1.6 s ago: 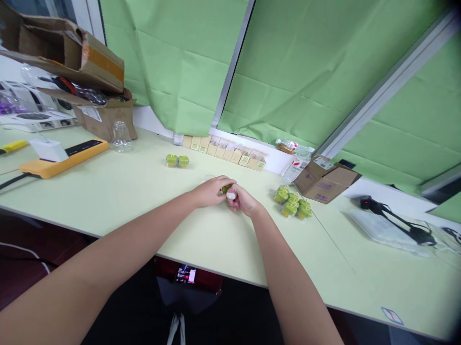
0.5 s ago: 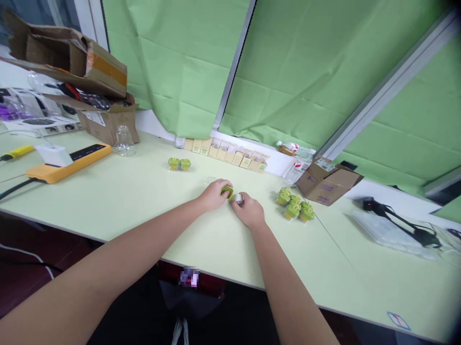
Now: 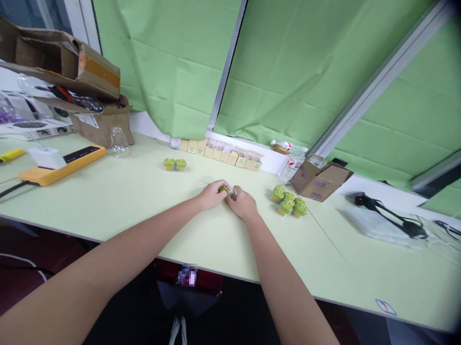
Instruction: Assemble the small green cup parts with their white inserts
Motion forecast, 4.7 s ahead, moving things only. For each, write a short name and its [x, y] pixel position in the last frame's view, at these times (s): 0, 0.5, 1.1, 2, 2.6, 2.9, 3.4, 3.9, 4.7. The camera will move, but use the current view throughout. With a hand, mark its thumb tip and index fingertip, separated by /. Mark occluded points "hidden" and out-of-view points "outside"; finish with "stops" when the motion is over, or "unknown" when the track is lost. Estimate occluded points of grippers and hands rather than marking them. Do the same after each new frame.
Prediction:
small green cup part: [224, 190] [225, 192] [228, 184] [230, 183] [237, 181] [239, 184] [239, 191] stops
left hand: [224, 193]/[230, 191] [225, 189]/[230, 180] [228, 186]/[221, 179] [230, 186]/[228, 189] [226, 184]/[225, 185] [221, 180]/[220, 176] [227, 184]/[224, 184] [231, 186]/[226, 183] [232, 187]/[229, 184]
right hand: [226, 195]/[232, 192] [226, 185]/[225, 193] [230, 186]/[235, 187] [229, 188]/[233, 186] [235, 184]/[241, 180] [240, 182]/[243, 180] [238, 188]/[235, 185] stops

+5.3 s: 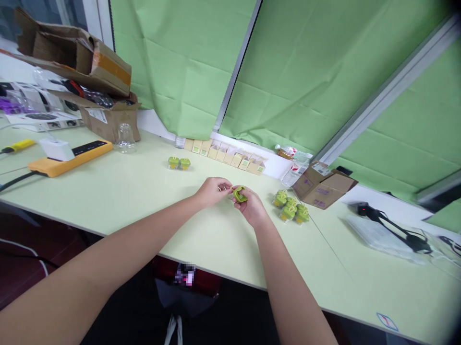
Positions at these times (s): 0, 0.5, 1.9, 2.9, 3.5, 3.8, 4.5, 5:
small green cup part: [240, 195] [238, 194] [226, 190] [223, 186] [228, 194] [230, 191] [235, 186] [232, 189]
left hand: [233, 191]/[233, 189] [232, 188]/[233, 188] [229, 179]/[229, 187] [222, 177]/[226, 182] [234, 184]/[233, 186] [234, 184]/[232, 187] [236, 185]/[234, 188] [233, 189]/[232, 189]
right hand: [238, 191]/[235, 189] [237, 190]/[233, 187] [233, 188]/[240, 188] [231, 189]/[231, 186] [230, 191]/[226, 188] [229, 190]/[225, 189] [235, 189]/[229, 190] [234, 190]/[231, 188]

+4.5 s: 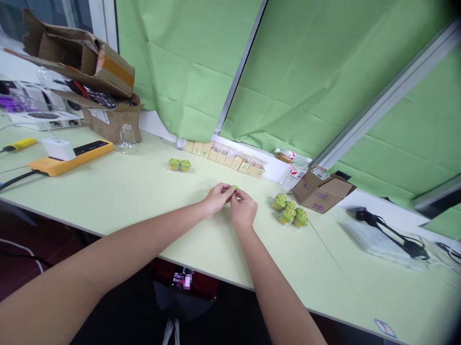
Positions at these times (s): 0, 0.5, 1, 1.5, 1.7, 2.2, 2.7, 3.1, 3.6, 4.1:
right hand: [235, 191]/[229, 193] [234, 193]/[231, 190] [233, 192]/[230, 189] [233, 190]/[232, 188] [232, 190]/[234, 188] [233, 188]/[233, 191] [235, 190]/[233, 191] [235, 190]/[233, 191] [235, 189]/[234, 191] [244, 192]/[246, 189]

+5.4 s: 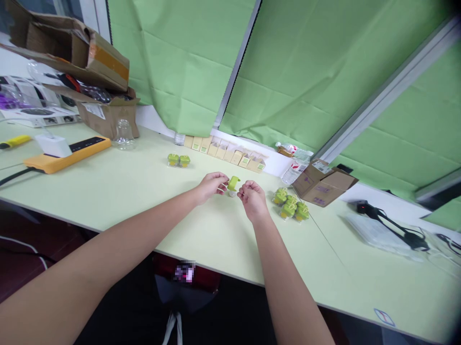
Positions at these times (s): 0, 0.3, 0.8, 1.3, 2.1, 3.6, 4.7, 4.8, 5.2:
left hand: [229, 180]/[228, 181] [230, 180]/[229, 182] [234, 181]/[232, 180] [234, 184]/[233, 181] [237, 181]/[236, 182] stops
right hand: [244, 193]/[247, 187] [242, 191]/[242, 186] [233, 185]/[231, 182] [234, 186]/[233, 183] [235, 187]/[235, 189] [234, 186]/[233, 183] stops

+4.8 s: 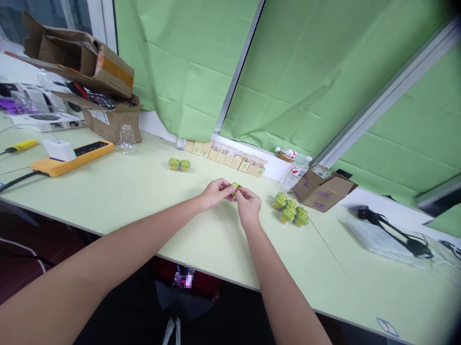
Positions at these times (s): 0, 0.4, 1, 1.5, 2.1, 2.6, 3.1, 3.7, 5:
small green cup part: [235, 188] [235, 187] [232, 190] [230, 189] [231, 189] [232, 188] [232, 189] [233, 189] [228, 180]
left hand: [237, 188]/[232, 189] [237, 188]/[232, 190] [233, 189]/[231, 190] [228, 189]/[228, 190] [230, 188]/[230, 189] [228, 183]/[228, 186] [229, 186]/[229, 188] [232, 180]/[235, 187] [228, 175]/[228, 180]

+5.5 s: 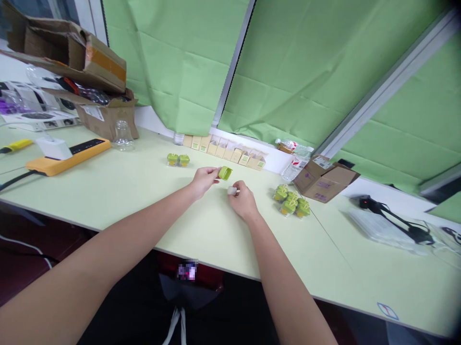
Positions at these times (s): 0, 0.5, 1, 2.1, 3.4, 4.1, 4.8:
small white insert: [232, 191] [233, 182] [232, 183] [231, 182] [231, 180] [232, 179] [233, 177]
right hand: [231, 194]/[233, 187] [233, 182]/[238, 179] [232, 183]/[238, 181] [232, 184]/[237, 179] [231, 181]/[236, 179] [233, 179]/[235, 177] [234, 179]/[237, 175]

